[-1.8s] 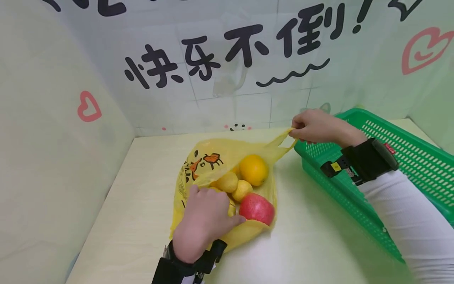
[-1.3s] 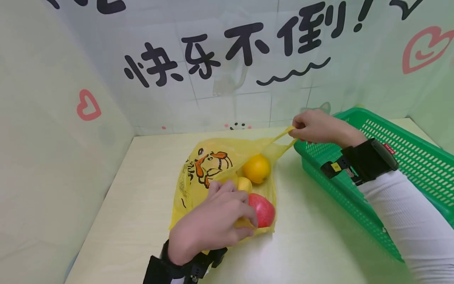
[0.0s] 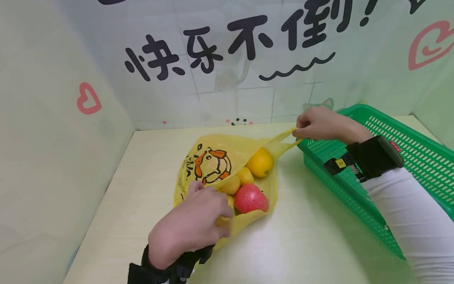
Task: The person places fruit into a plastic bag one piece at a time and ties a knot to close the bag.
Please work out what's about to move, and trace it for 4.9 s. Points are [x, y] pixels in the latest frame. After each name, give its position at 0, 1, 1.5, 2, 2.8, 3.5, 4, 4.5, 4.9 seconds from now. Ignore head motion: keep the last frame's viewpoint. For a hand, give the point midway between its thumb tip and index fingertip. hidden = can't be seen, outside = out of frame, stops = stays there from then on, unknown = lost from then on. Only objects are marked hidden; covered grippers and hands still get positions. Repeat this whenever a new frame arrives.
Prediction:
yellow plastic bag of fruit: [227, 185] [229, 186] [229, 186] [228, 184] [243, 169] [258, 174] [261, 176] [254, 176] [249, 177]
left hand: [221, 227] [199, 199] [205, 177] [197, 177] [128, 150] [205, 151] [194, 147] [181, 146] [182, 144]
right hand: [291, 137] [285, 130] [279, 140] [267, 143] [328, 81] [340, 79] [351, 80] unknown

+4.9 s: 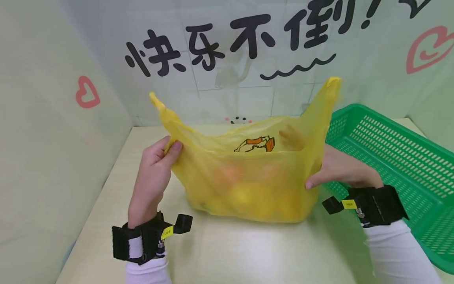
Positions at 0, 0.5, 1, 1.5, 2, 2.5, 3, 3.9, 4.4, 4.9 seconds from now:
yellow plastic bag of fruit: [250, 175] [249, 182] [249, 178] [255, 179] [261, 180] [267, 185] [264, 187] [259, 197] [256, 203] [254, 203]
left hand: [183, 141] [185, 144] [185, 144] [216, 161] [225, 142] [224, 144] [228, 144] [245, 140] [255, 151] [252, 153]
right hand: [289, 164] [279, 160] [287, 141] [289, 138] [287, 139] [291, 139] [301, 143] [262, 145] [249, 162] [251, 161]

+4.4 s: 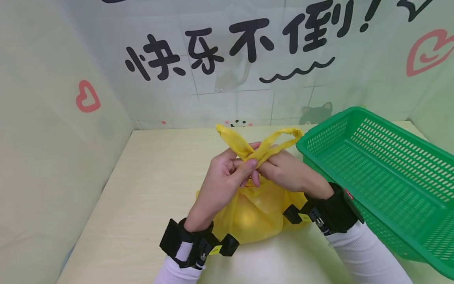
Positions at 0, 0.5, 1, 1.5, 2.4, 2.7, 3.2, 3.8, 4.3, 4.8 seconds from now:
left hand: [255, 154] [251, 155] [235, 148] [243, 154] [241, 148] [233, 147] [232, 148] [239, 153] [248, 156] [248, 159]
right hand: [248, 165] [250, 164] [254, 159] [251, 154] [248, 160] [249, 170] [250, 170] [246, 167] [245, 162] [262, 138]

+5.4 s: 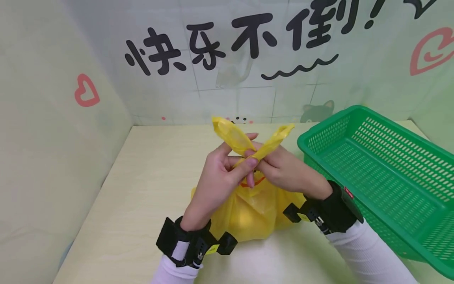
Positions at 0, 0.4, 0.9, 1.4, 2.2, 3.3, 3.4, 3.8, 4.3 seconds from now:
left hand: [253, 149] [254, 158] [251, 157] [248, 153] [244, 151] [246, 155] [247, 158] [249, 166] [247, 163]
right hand: [240, 160] [246, 154] [254, 138] [252, 156] [251, 151] [255, 155] [258, 157] [263, 160] [256, 162]

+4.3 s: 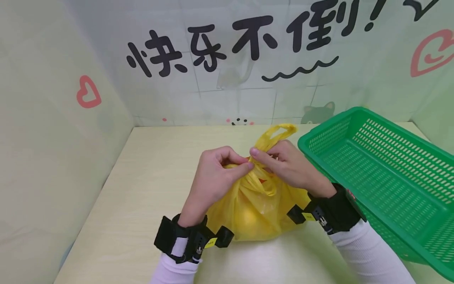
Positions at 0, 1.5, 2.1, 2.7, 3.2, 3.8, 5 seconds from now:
left hand: [247, 164] [241, 155] [232, 161] [245, 159] [249, 160] [243, 160] [245, 155]
right hand: [256, 163] [250, 164] [247, 156] [250, 159] [256, 145] [251, 170] [272, 182]

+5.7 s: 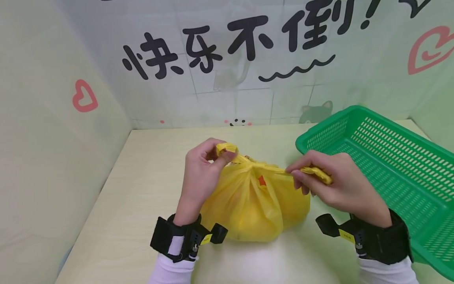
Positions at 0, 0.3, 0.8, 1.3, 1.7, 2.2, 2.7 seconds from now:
left hand: [232, 151] [228, 151] [225, 152] [220, 153] [216, 153] stops
right hand: [286, 177] [290, 179] [298, 185] [302, 192] [303, 193] [304, 192] [309, 187]

